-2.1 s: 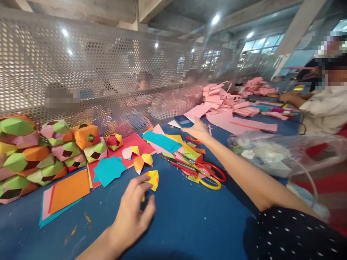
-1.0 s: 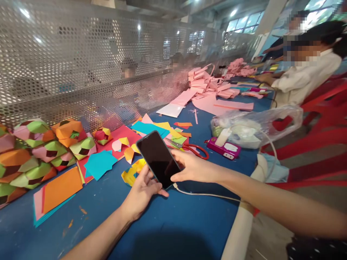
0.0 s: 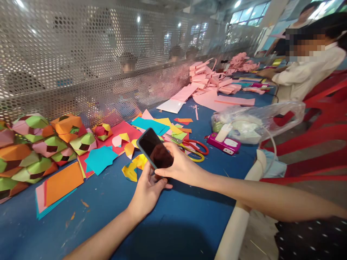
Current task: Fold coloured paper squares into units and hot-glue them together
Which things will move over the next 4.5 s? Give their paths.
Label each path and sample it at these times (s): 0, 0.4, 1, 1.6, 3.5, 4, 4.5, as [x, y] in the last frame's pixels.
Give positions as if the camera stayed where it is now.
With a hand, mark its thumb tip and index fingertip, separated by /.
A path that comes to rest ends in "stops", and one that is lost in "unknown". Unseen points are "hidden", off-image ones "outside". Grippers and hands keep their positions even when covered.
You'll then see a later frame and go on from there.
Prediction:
smartphone with white charging cable: [156, 150] [155, 152] [164, 160] [167, 160] hidden hidden [188, 119]
left hand: [169, 177]/[160, 154] [167, 176]/[158, 154] [167, 184]/[159, 154] [168, 186]/[164, 156] [163, 182]/[161, 162] stops
right hand: [158, 171]/[159, 149] [158, 171]/[159, 146] [178, 183]/[164, 159] [169, 143]/[163, 150] unknown

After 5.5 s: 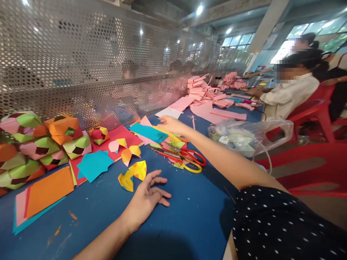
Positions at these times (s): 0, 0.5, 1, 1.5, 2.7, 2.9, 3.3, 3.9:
smartphone with white charging cable: [183, 127] [179, 125] [179, 125] [179, 125] [176, 124] [176, 124] [166, 126] [146, 159]
blue and yellow folded paper unit: [126, 181] [126, 181] [122, 187] [117, 192] [116, 193] [117, 195] [113, 203] [113, 203]
orange and yellow folded paper unit: [139, 170] [138, 173] [133, 180] [126, 185] [126, 186] [126, 187] [123, 187] [123, 187]
left hand: [164, 194]/[163, 173] [135, 211]/[147, 195] [124, 189]/[122, 175] [119, 189]/[116, 175] [119, 193]/[117, 178] [122, 197]/[124, 181] [149, 176]/[149, 165] [138, 163]/[150, 158]
right hand: [157, 128]/[157, 123] [140, 183]/[134, 164] [137, 189]/[127, 171] [131, 192]/[119, 175] [179, 124]/[182, 123] [177, 125]/[180, 123] [165, 135]/[172, 121] [159, 158]/[155, 147]

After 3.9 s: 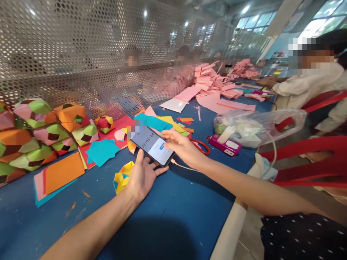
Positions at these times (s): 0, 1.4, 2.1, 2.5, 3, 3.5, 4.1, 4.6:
smartphone with white charging cable: [152, 144] [165, 150] [167, 151] [168, 151] [169, 153] [169, 152] [167, 152] [166, 152]
left hand: [144, 149]/[155, 145] [153, 152]/[167, 153] stops
right hand: [164, 144]/[160, 135] [169, 138]/[168, 140] [171, 141]/[167, 140] [174, 143]/[166, 140] [172, 147]/[168, 144] [176, 145]/[168, 142] [175, 152]/[164, 141] [175, 163]/[168, 140]

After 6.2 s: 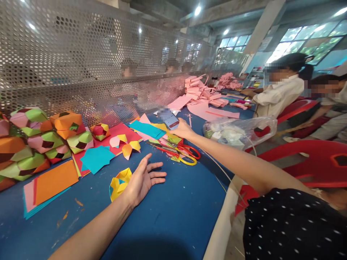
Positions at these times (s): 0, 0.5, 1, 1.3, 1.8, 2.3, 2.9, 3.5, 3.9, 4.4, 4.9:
smartphone with white charging cable: [169, 118] [173, 119] [172, 120] [172, 121] [176, 125] stops
blue and yellow folded paper unit: [117, 189] [117, 189] [117, 189] [117, 189] [117, 189] [117, 189] [125, 191] [130, 191] [133, 196] [130, 196] [128, 191]
orange and yellow folded paper unit: [125, 176] [125, 176] [125, 176] [125, 176] [125, 176] [125, 176] [131, 180] [131, 176] [134, 181] [133, 182] [135, 169]
left hand: [147, 158]/[152, 154] [147, 158]/[152, 154] [148, 158]/[152, 154] [153, 162]/[156, 157] [161, 209]/[173, 212] [107, 179]/[106, 179] [124, 185]/[124, 181] [126, 186]/[119, 188] [130, 189]/[126, 184] [128, 187]/[125, 182] [126, 186]/[121, 181]
right hand: [169, 131]/[175, 123] [175, 124]/[178, 122] unknown

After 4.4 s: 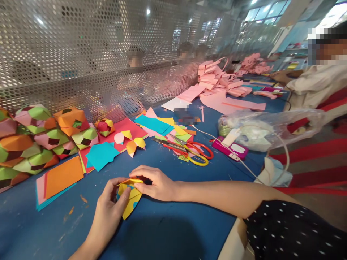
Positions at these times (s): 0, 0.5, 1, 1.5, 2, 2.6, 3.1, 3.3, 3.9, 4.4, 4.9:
blue and yellow folded paper unit: [130, 201] [127, 196] [121, 191] [132, 207] [130, 206] [129, 206] [130, 215] [124, 200] [121, 193] [104, 185] [114, 196]
orange and yellow folded paper unit: [133, 184] [137, 170] [138, 174] [142, 175] [142, 175] [142, 175] [142, 175] [142, 175] [148, 174] [142, 165] [143, 176]
left hand: [130, 188]/[127, 182] [127, 188]/[123, 181] [120, 183]/[114, 180] [133, 199]/[132, 194] [135, 200]/[137, 195] [131, 195]/[137, 196] [135, 202]/[141, 199] [126, 190]/[128, 189] [123, 186]/[124, 182] [105, 185]/[111, 180] [126, 205]/[126, 191]
right hand: [136, 187]/[130, 179] [141, 165]/[135, 165] [140, 172]/[136, 166] [137, 197]/[137, 197] [142, 194]/[145, 202] [142, 191]/[146, 197] [145, 198]/[146, 202] [148, 172]/[148, 171] [151, 167]/[153, 169] [151, 166]/[146, 168] [149, 178]/[143, 171]

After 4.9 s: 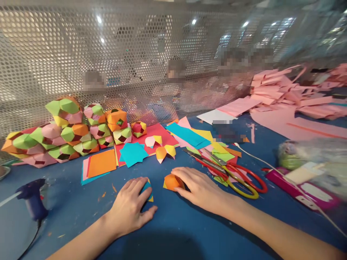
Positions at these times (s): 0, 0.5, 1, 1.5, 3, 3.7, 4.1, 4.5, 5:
blue and yellow folded paper unit: [146, 191] [148, 189] [149, 190] [150, 182] [156, 192] [156, 188] [155, 186] [159, 188] [158, 189]
orange and yellow folded paper unit: [172, 182] [173, 180] [174, 180] [173, 173] [172, 184] [172, 186] stops
left hand: [152, 204]/[153, 190] [152, 198]/[152, 185] [155, 198]/[152, 183] [152, 192]/[151, 175] [154, 204]/[160, 179] [157, 202]/[157, 176] [155, 195]/[157, 175] [155, 193]/[156, 172] [149, 156]/[151, 150]
right hand: [178, 186]/[172, 177] [178, 186]/[170, 173] [180, 188]/[170, 174] [178, 183]/[172, 167] [176, 194]/[167, 176] [175, 198]/[167, 176] [174, 201]/[166, 177] [175, 195]/[168, 175] [180, 150]/[171, 148]

